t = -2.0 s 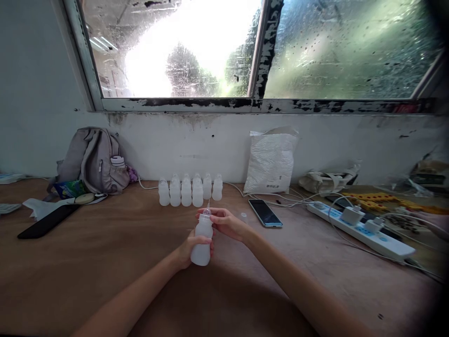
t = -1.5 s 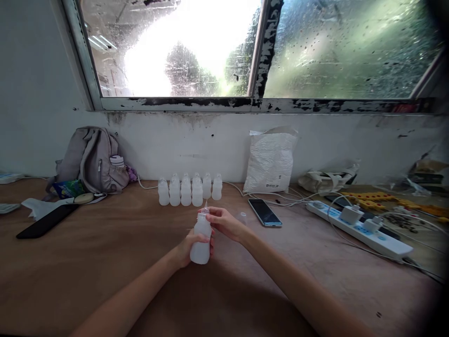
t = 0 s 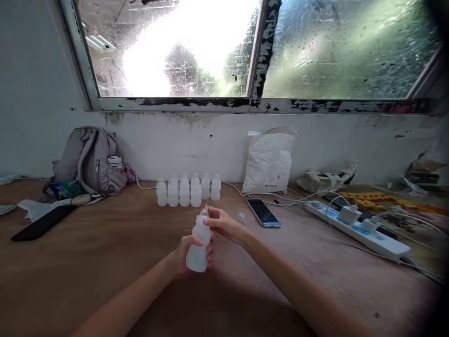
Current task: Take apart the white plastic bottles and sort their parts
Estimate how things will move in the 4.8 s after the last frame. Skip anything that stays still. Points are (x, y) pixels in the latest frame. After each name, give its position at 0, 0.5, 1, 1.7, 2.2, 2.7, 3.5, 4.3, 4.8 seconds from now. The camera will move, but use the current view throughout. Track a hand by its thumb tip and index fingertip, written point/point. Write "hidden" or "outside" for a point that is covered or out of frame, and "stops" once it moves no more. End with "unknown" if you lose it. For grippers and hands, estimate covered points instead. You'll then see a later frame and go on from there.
white plastic baby bottle: (199, 249) (193, 243) (197, 242) (195, 239) (203, 246) (204, 247) (206, 236) (198, 217) (203, 220)
white screw collar with nipple: (203, 219) (198, 217) (199, 217) (201, 220) (209, 223) (211, 224) (215, 223) (200, 207) (207, 205)
left hand: (203, 244)/(213, 239) (199, 239)/(208, 234) (205, 238)/(207, 232) (205, 241)/(205, 229) (212, 248)/(209, 241) (213, 249)/(211, 243) (212, 235)/(206, 222) (206, 221)/(201, 209) (209, 227)/(203, 210)
right hand: (204, 223)/(202, 218) (207, 221)/(197, 209) (204, 222)/(198, 214) (198, 225)/(195, 216) (196, 225)/(198, 224) (199, 228)/(201, 227) (204, 219)/(208, 219) (197, 205)/(200, 198) (230, 223)/(231, 213)

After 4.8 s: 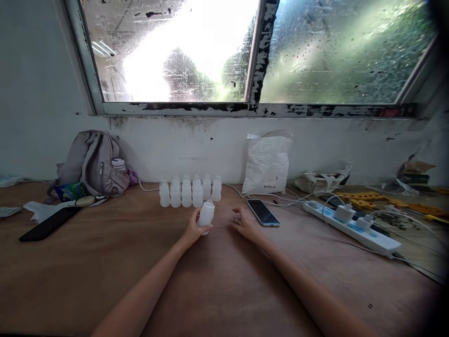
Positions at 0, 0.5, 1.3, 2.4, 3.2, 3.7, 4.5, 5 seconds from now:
white plastic baby bottle: (206, 219) (212, 224) (204, 238) (207, 253) (206, 236) (210, 234) (210, 198) (209, 198)
white screw collar with nipple: (210, 205) (224, 219) (220, 243) (225, 253) (223, 239) (218, 222) (212, 188) (210, 188)
clear dome bottle cap: (236, 217) (237, 214) (226, 245) (233, 255) (230, 239) (223, 216) (213, 184) (211, 183)
left hand: (211, 226)/(205, 210) (215, 233)/(211, 220) (201, 227)/(199, 232) (205, 260)/(206, 248) (202, 229)/(202, 234) (209, 240)/(206, 231) (193, 236)/(197, 219) (197, 237)/(199, 227)
right hand: (231, 223)/(232, 212) (242, 205)/(240, 207) (223, 228)/(219, 239) (216, 242)/(217, 258) (231, 236)/(221, 233) (222, 222)/(221, 218) (211, 206)/(215, 199) (213, 205)/(216, 198)

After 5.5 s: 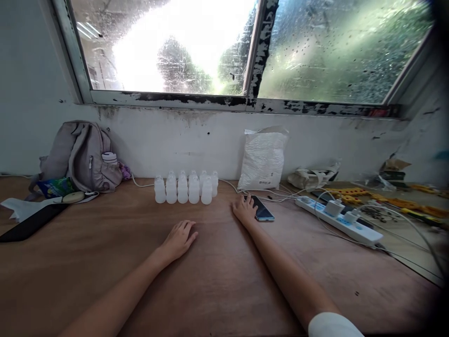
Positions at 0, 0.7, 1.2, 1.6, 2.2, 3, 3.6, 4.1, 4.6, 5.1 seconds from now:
white plastic baby bottle: (160, 193) (160, 193) (160, 193) (160, 193) (160, 193) (160, 192) (158, 195) (190, 218) (202, 235) (201, 237)
clear dome bottle cap: (159, 179) (159, 179) (159, 179) (159, 179) (159, 179) (159, 178) (156, 181) (191, 198) (204, 205) (205, 207)
white screw collar ring: (159, 183) (159, 183) (159, 183) (159, 183) (159, 183) (160, 183) (157, 186) (191, 204) (203, 215) (204, 217)
left hand: (196, 233)/(197, 225) (197, 234)/(198, 227) (197, 234)/(198, 227) (197, 234)/(198, 226) (198, 235)/(199, 228) (164, 198)/(152, 187) (163, 201)/(156, 194) (195, 225)/(196, 215) (208, 242)/(211, 238) (203, 242)/(208, 235)
right hand: (234, 202)/(242, 196) (224, 206)/(225, 204) (236, 205)/(246, 200) (235, 206)/(241, 198) (214, 217)/(214, 217) (214, 217)/(213, 217) (214, 217)/(213, 217) (201, 201)/(199, 194) (195, 206)/(199, 202) (198, 206)/(201, 201)

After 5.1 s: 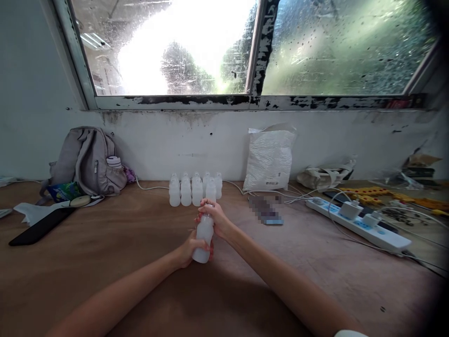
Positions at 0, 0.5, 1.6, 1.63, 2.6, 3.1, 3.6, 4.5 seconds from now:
white plastic baby bottle: (203, 242) (201, 242) (205, 239) (205, 240) (206, 241) (202, 237) (200, 239) (195, 230)
clear dome bottle cap: (208, 212) (210, 214) (212, 209) (212, 207) (237, 205) (240, 209) stops
white screw collar ring: (207, 222) (208, 220) (209, 219) (209, 219) (211, 221) (204, 218) (205, 220) (198, 211)
clear silicone nipple: hidden hidden (211, 211) (211, 212) (212, 214) (206, 210) (207, 212) (199, 204)
left hand: (206, 249)/(211, 241) (200, 242)/(211, 241) (213, 245)/(212, 239) (214, 246)/(212, 239) (216, 246)/(213, 239) (210, 240)/(207, 234) (205, 246)/(208, 241) (201, 234)/(203, 228)
right hand: (200, 210)/(203, 205) (203, 207)/(204, 201) (207, 198)/(206, 200) (204, 202)/(203, 204) (232, 206)/(233, 199) (194, 217)/(206, 218) (197, 215)/(206, 218) (206, 205)/(203, 206)

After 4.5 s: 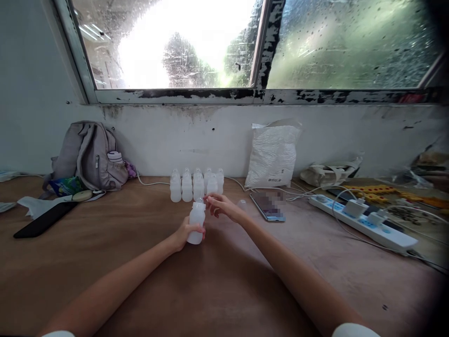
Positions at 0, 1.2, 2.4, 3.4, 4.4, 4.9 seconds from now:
white plastic baby bottle: (196, 227) (198, 230) (163, 192) stops
white screw collar ring: (199, 207) (203, 208) (198, 218) (200, 212) stops
clear silicone nipple: (200, 200) (204, 202) (199, 216) (201, 211) stops
left hand: (202, 231)/(204, 225) (204, 233)/(207, 228) (168, 195)/(160, 189) (204, 220)/(202, 209) (203, 223)/(201, 212) (202, 218)/(200, 209)
right hand: (208, 201)/(205, 202) (205, 212)/(198, 203) (197, 224)/(197, 215) (201, 214)/(204, 213) (203, 214)/(204, 216) (205, 214)/(203, 211)

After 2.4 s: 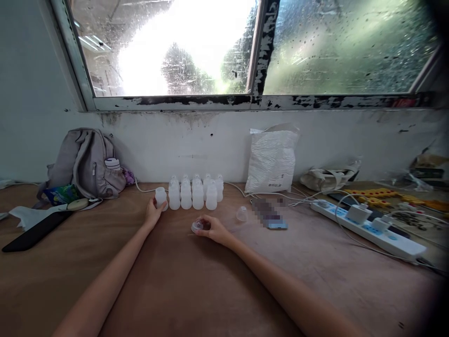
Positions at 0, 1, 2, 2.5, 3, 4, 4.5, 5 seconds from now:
white screw collar ring: (197, 227) (199, 220) (199, 223) (199, 220) (198, 222) (198, 217) (197, 218) (204, 213)
left hand: (166, 202)/(158, 196) (204, 229)/(202, 217) (203, 232)/(200, 220) (202, 226)/(199, 217) (202, 228)/(200, 218) (200, 220)/(198, 212) stops
right hand: (196, 233)/(196, 224) (200, 222)/(203, 221) (202, 223)/(203, 224) (204, 222)/(202, 220) (201, 224)/(205, 221) (201, 225)/(203, 216) (200, 223)/(201, 218) (206, 214)/(205, 213)

